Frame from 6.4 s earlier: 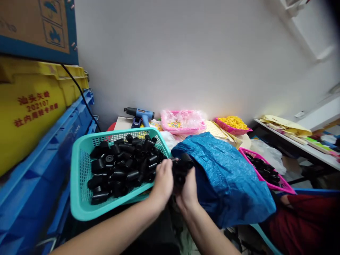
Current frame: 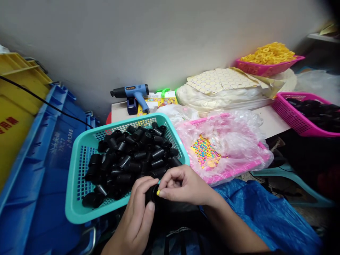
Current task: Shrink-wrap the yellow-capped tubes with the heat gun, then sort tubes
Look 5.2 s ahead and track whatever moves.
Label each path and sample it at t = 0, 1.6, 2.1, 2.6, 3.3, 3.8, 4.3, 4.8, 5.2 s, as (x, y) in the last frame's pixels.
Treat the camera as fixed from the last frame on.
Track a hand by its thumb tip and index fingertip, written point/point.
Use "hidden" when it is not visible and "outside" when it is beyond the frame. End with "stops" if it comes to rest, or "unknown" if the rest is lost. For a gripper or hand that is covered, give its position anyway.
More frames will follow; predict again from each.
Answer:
black plastic tube: (151, 195) hidden hidden (97, 165) stops
black plastic tube: hidden hidden hidden hidden hidden (147, 202) (155, 194) (155, 204) (156, 203)
small pink cap: hidden hidden hidden hidden hidden (205, 134) (195, 148) (180, 171) (158, 204)
right hand: (159, 203)/(159, 193) (178, 171)/(169, 168) (199, 148)/(202, 148) (203, 141)/(205, 139) (201, 144)/(203, 142) (203, 135)/(204, 139) (161, 196)/(157, 190) (156, 211)/(146, 181) (164, 208)/(147, 178)

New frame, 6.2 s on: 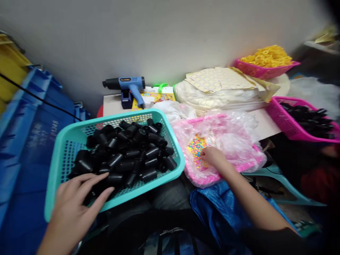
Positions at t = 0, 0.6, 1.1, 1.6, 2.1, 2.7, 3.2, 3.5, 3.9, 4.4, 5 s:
black plastic tube: hidden (100, 180) (121, 191) (142, 201) (149, 203) (149, 208) (149, 211) (156, 219) (149, 210) (114, 192) (84, 176)
small yellow cap: hidden hidden hidden (204, 150) (157, 200) (157, 203) (154, 209) (153, 211) (151, 214) (114, 193) (84, 177)
left hand: (111, 188)/(109, 175) (101, 186)/(96, 175) unknown
right hand: (199, 157)/(203, 157) (198, 156)/(204, 158) (204, 152)/(206, 152) (199, 152)/(199, 154) (160, 203)/(153, 200) (158, 206)/(156, 202) (155, 219)/(154, 196) (162, 225)/(155, 196) (174, 225)/(149, 187) (203, 150)/(205, 151) (199, 152)/(201, 154)

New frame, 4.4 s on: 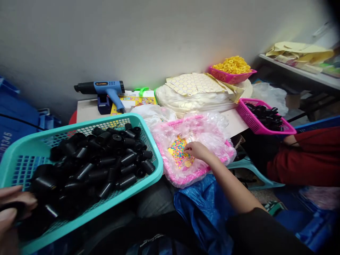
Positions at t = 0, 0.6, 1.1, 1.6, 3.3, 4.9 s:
black plastic tube: (75, 209) (37, 198) stops
black plastic tube: hidden hidden (116, 196) (127, 205) hidden hidden
small yellow cap: (76, 211) (38, 199) stops
small pink cap: hidden hidden (158, 180) (136, 200) hidden hidden
right hand: (184, 151)/(186, 151) (181, 153)/(183, 155) (144, 183)/(143, 181) (114, 212)/(117, 203) (174, 150)/(177, 149) (123, 198)/(121, 195)

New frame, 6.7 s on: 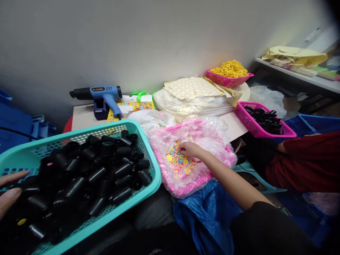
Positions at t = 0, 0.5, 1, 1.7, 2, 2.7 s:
black plastic tube: hidden hidden hidden (113, 210) (102, 220) (105, 233)
small yellow cap: hidden hidden hidden (131, 199) (107, 217) hidden
right hand: (178, 154)/(180, 152) (184, 155)/(186, 153) (189, 155)/(188, 159) (126, 207)/(131, 199) (103, 223)/(106, 217) (96, 253)/(104, 209)

